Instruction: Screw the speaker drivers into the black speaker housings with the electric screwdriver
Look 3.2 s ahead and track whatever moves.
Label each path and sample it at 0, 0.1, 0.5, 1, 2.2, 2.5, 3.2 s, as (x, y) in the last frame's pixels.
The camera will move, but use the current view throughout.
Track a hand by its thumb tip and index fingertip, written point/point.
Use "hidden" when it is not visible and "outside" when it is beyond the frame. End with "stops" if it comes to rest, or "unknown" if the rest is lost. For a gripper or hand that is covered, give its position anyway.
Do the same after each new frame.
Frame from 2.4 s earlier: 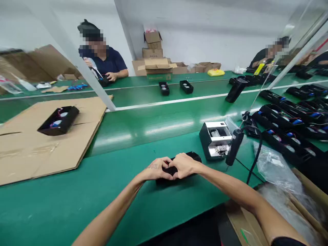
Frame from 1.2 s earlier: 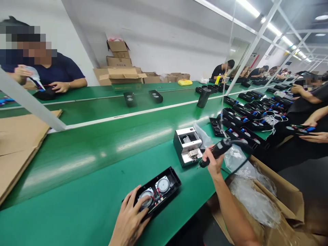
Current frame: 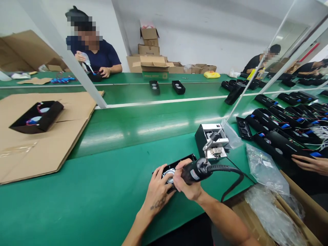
black electric screwdriver: (194, 172) (193, 173) (189, 176) hidden (231, 160) (254, 148) (226, 162)
left hand: (175, 186)/(175, 185) (175, 186)/(176, 183) (173, 184)/(177, 177) (172, 184)/(177, 177) (172, 183)/(172, 185) stops

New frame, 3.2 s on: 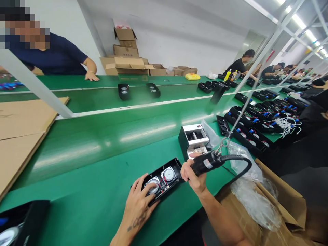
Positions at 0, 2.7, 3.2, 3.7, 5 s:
black electric screwdriver: (203, 165) hidden (173, 169) hidden (207, 186)
left hand: (156, 195)/(155, 197) (157, 195)/(160, 189) (159, 196)/(160, 190) (158, 196)/(160, 190) (156, 216)/(156, 217)

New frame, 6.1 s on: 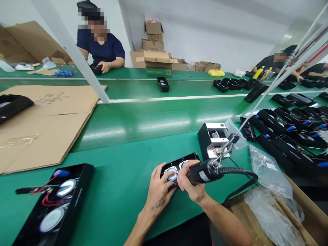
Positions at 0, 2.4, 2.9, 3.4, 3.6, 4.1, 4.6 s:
black electric screwdriver: (201, 173) hidden hidden hidden (208, 172) (226, 176) (240, 185)
left hand: (173, 185)/(177, 182) (173, 184)/(177, 182) (173, 184)/(178, 181) (174, 185)/(177, 182) (173, 184)/(176, 183) (175, 198)/(178, 198) (176, 200)/(174, 200)

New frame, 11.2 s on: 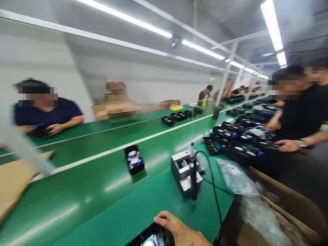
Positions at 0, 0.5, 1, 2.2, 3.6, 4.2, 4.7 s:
black electric screwdriver: (194, 179) (194, 179) (194, 179) (194, 179) (194, 179) (202, 184) (203, 163)
black speaker housing: (151, 238) (157, 243) outside outside (157, 236) (157, 245) (161, 229)
right hand: outside/(155, 220) (184, 234)/(181, 221) outside outside (156, 240)/(146, 232) (194, 185)/(196, 183) (190, 168)/(195, 162)

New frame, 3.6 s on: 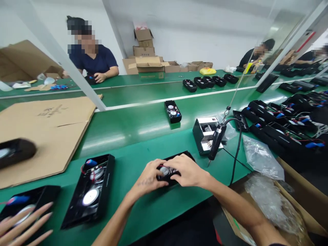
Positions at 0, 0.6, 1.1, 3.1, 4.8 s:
black electric screwdriver: (217, 141) (221, 149) (230, 130) (219, 140) (188, 169)
left hand: (166, 183)/(165, 181) (165, 186)/(164, 187) (171, 177)/(171, 179) (173, 177)/(173, 179) (174, 178)/(180, 171)
right hand: (174, 172)/(167, 164) (213, 147)/(215, 147) (214, 132)/(220, 128) (207, 141)/(211, 134) (167, 175)/(171, 173)

